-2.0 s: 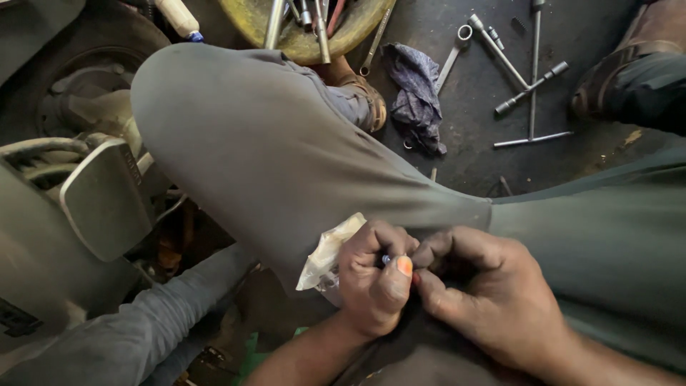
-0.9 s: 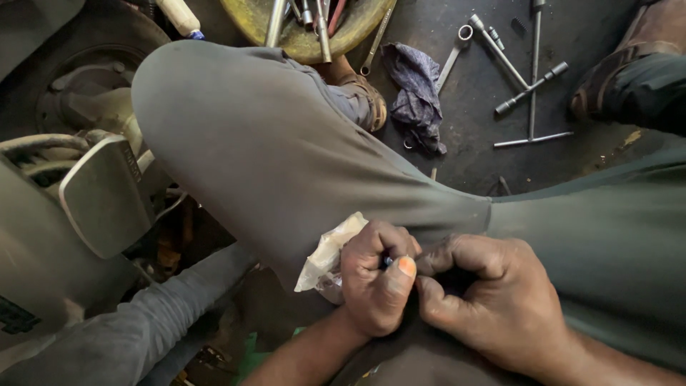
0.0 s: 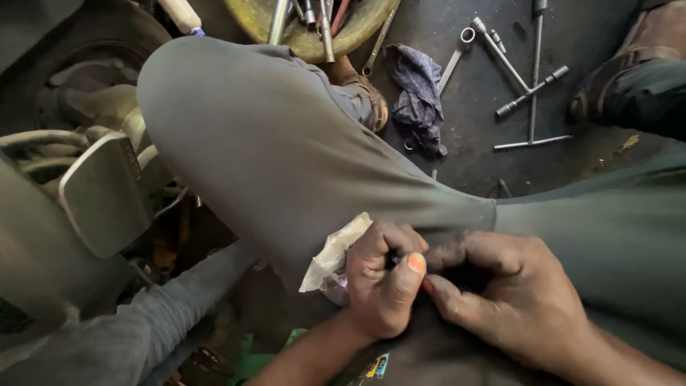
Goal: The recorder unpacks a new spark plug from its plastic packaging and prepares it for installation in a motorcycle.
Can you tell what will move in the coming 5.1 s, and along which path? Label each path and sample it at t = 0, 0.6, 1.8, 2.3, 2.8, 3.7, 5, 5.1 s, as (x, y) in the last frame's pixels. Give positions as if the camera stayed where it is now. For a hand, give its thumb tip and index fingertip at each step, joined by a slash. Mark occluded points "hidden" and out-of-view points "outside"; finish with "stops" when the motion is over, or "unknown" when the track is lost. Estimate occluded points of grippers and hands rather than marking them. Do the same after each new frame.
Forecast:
small silver spark plug: (408, 262) (414, 256) (424, 289) (428, 290) (424, 281) (418, 285) (441, 278) (440, 277)
left hand: (419, 261)/(410, 259) (416, 259)/(412, 248) (449, 308)/(423, 275) (442, 296)/(427, 278) (426, 277)/(419, 278) (415, 276)/(416, 279) (449, 274)/(451, 240) (449, 281)/(451, 241)
right hand: (434, 289)/(425, 271) (437, 274)/(426, 251) (457, 302)/(448, 292) (452, 301)/(453, 285) (436, 292)/(450, 282) (431, 292)/(444, 284) (455, 284)/(466, 285) (459, 285)/(461, 283)

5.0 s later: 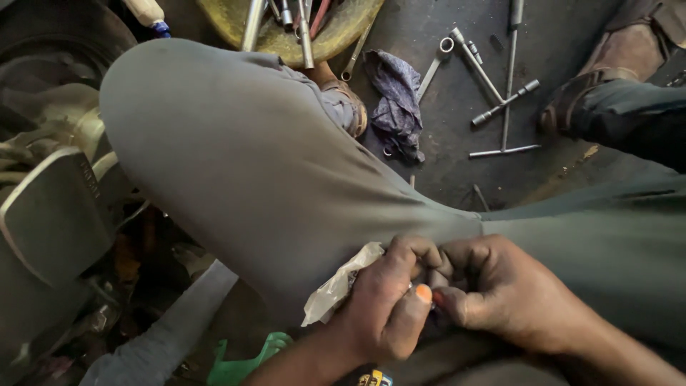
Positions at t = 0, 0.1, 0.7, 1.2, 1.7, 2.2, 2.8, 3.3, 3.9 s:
small silver spark plug: (423, 294) (422, 293) (424, 287) (434, 263) (456, 293) (460, 317) (468, 309) (476, 301) (481, 346)
left hand: (434, 292)/(435, 256) (434, 300)/(434, 257) (426, 288)/(435, 265) (439, 275)/(443, 255) (458, 307)/(452, 294) (455, 341)/(433, 328) (458, 328)/(455, 304) (473, 322)/(467, 299) (478, 357)/(458, 335)
right hand: (436, 299)/(447, 300) (441, 300)/(442, 298) (430, 293)/(435, 297) (468, 273)/(461, 242) (483, 302)/(483, 278) (468, 316)/(473, 295) (486, 319)/(496, 312) (495, 317)/(499, 293) (507, 355)/(500, 350)

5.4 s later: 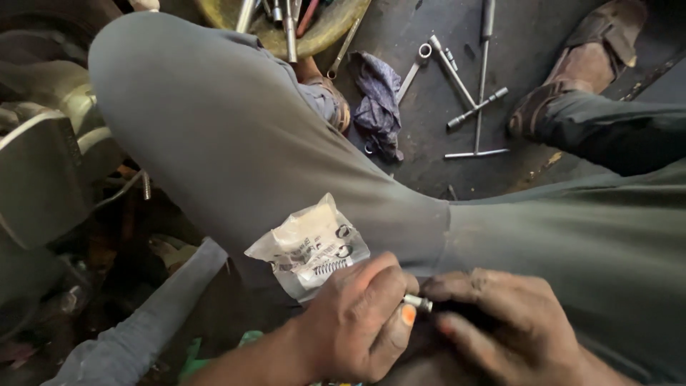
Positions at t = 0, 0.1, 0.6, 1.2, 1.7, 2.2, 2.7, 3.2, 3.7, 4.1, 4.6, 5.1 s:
small silver spark plug: (416, 302) (424, 306) (426, 326) (443, 311) (437, 319) (434, 322) (438, 320) (441, 335) (445, 346) (438, 338) (421, 324) (445, 327)
left hand: (414, 320)/(408, 305) (413, 317)/(416, 296) (411, 346)/(401, 328) (418, 326)/(414, 295) (426, 336)/(415, 316) (425, 341)/(397, 330) (423, 337)/(403, 327) (422, 346)/(410, 336) (425, 359)/(406, 343) (415, 358)/(393, 344) (413, 346)/(378, 338) (432, 343)/(411, 323)
right hand: (444, 324)/(439, 288) (434, 323)/(439, 289) (459, 344)/(439, 306) (443, 327)/(459, 323) (466, 332)/(460, 302) (459, 337)/(453, 310) (454, 342)/(469, 327) (449, 355)/(480, 338) (456, 359)/(465, 340) (446, 346)/(454, 326) (461, 346)/(467, 306) (456, 335)/(449, 307)

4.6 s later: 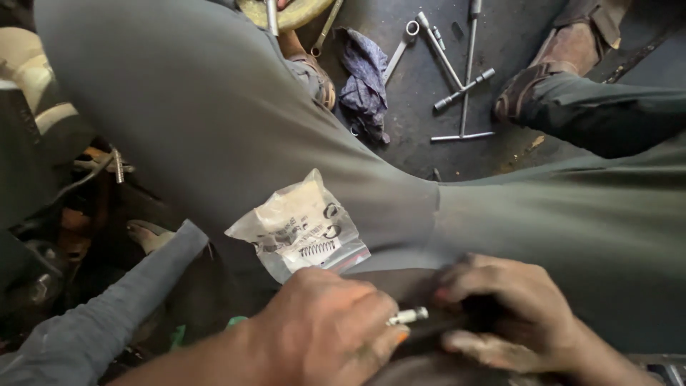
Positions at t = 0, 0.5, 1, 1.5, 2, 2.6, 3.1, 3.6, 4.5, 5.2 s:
small silver spark plug: (406, 316) (430, 319) (427, 296) (415, 277) (423, 255) (415, 256) (390, 260) (385, 265) (376, 273) (401, 269)
left hand: (398, 339)/(362, 332) (417, 336)/(396, 316) (398, 309)/(396, 288) (403, 300)/(399, 283) (404, 278)/(409, 237) (409, 273)/(418, 249) (407, 262)/(409, 248) (398, 253)/(404, 250) (398, 274)/(396, 265) (390, 269)/(410, 237)
right hand: (446, 338)/(451, 297) (441, 327)/(434, 299) (434, 293)/(439, 280) (431, 276)/(437, 256) (440, 249)/(452, 251) (438, 256)/(444, 258) (408, 289)/(429, 257) (424, 271)/(441, 245) (430, 270)/(439, 250) (412, 290)/(416, 256)

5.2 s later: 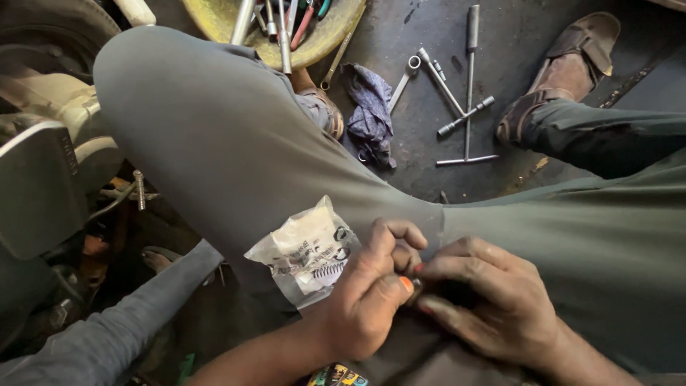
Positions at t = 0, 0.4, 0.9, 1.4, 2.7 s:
small silver spark plug: (413, 282) (416, 285) (410, 289) (406, 276) (404, 306)
left hand: (402, 282)/(420, 251) (399, 305)/(415, 272) (389, 305)/(406, 275) (386, 289)/(392, 264) (412, 346)/(409, 300)
right hand: (424, 302)/(427, 269) (446, 292)/(456, 270) (433, 294)/(441, 272) (422, 285)/(428, 264) (418, 337)/(430, 313)

